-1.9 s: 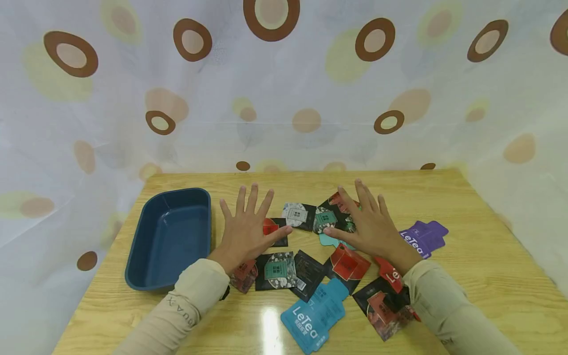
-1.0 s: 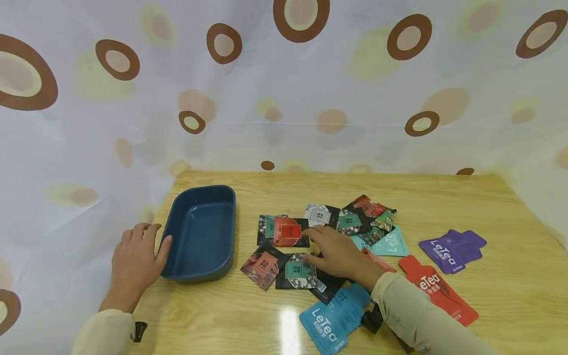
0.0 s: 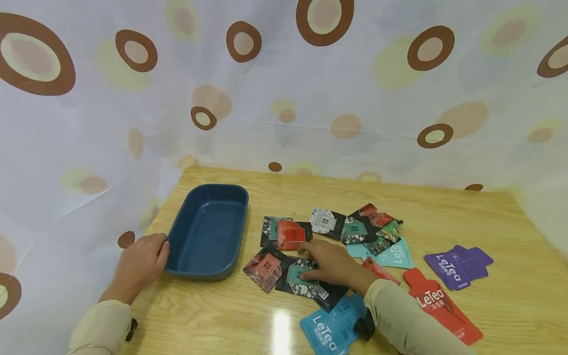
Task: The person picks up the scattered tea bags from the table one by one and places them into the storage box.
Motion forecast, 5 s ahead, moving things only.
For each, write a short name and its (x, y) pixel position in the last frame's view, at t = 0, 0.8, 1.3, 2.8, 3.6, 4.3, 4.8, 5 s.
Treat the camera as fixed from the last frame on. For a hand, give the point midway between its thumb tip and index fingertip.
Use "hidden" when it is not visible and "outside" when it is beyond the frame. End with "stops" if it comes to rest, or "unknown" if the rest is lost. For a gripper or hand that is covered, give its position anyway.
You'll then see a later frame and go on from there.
black tea bag with teal label and white flowers: (297, 276) (264, 229) (220, 236) (210, 263) stops
black tea bag with dark red print: (266, 268) (266, 268) (266, 268) (266, 268) (267, 270) (271, 237) (242, 215) (226, 222)
right hand: (306, 262) (279, 217) (236, 219) (276, 246) (275, 257) (286, 224) (262, 206) (247, 209)

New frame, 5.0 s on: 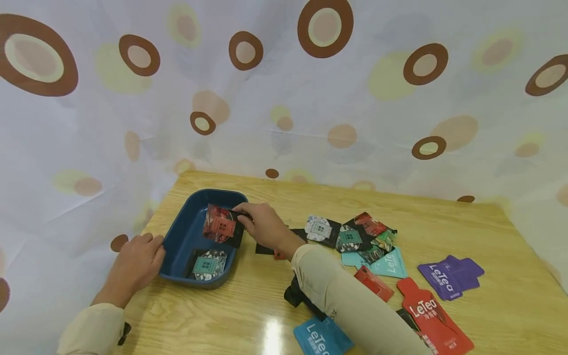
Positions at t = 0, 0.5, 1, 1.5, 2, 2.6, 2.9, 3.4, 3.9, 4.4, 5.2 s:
black tea bag with dark red print: (224, 226) (210, 242) (216, 249) stops
bright red and black tea bag: (286, 248) (286, 248) (286, 248) (286, 248) (292, 245) (292, 253) (274, 224) (221, 219) (206, 231) (206, 237) (206, 237)
right hand: (244, 214) (227, 227) (256, 215) (299, 221) (296, 236) (300, 237) (286, 214) (243, 214) (226, 222) (273, 205) (282, 226)

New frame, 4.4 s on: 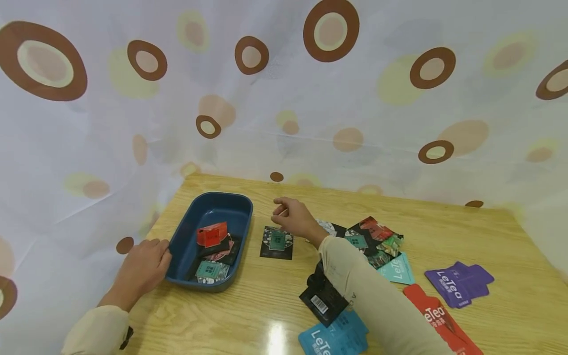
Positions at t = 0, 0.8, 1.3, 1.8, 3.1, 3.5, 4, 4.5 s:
black tea bag with teal label and white flowers: (277, 243) (277, 243) (274, 238) (276, 205) (225, 228) stops
white and black tea bag: (329, 230) (329, 230) (329, 230) (329, 230) (329, 230) (329, 230) (326, 236) (312, 243)
right hand: (278, 208) (286, 229) (291, 232) (290, 204) (283, 208) (332, 212) (332, 229) (321, 224)

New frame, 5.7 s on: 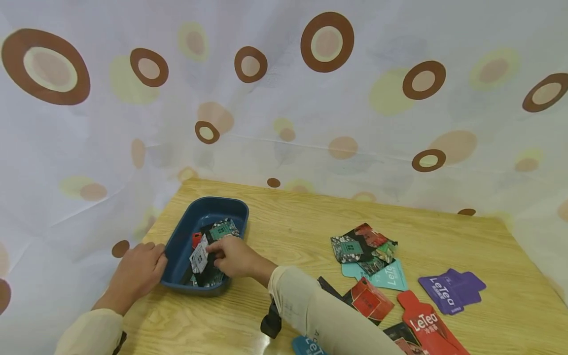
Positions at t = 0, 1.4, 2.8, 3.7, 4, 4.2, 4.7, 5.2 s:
white and black tea bag: (203, 258) (193, 266) stops
black tea bag with barcode: (328, 288) (316, 303) (206, 249) (215, 258) stops
right hand: (222, 252) (324, 288) (227, 234) (336, 219) (361, 238) (358, 243) (357, 247) unknown

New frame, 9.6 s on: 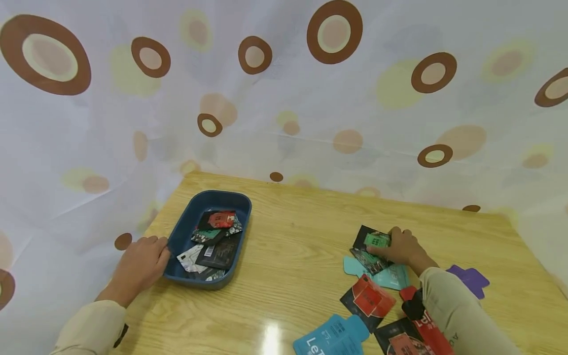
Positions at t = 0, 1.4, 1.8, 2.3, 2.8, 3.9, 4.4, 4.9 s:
black tea bag with green and yellow print: (374, 243) (217, 244) (207, 258) (211, 267) stops
black tea bag with green label and grey print: (371, 259) (371, 259) (371, 259) (370, 259) (369, 258) (259, 229) (218, 234) (217, 253)
right hand: (383, 238) (237, 233) (224, 245) (320, 218) (376, 249) (277, 219) (240, 226) (307, 216)

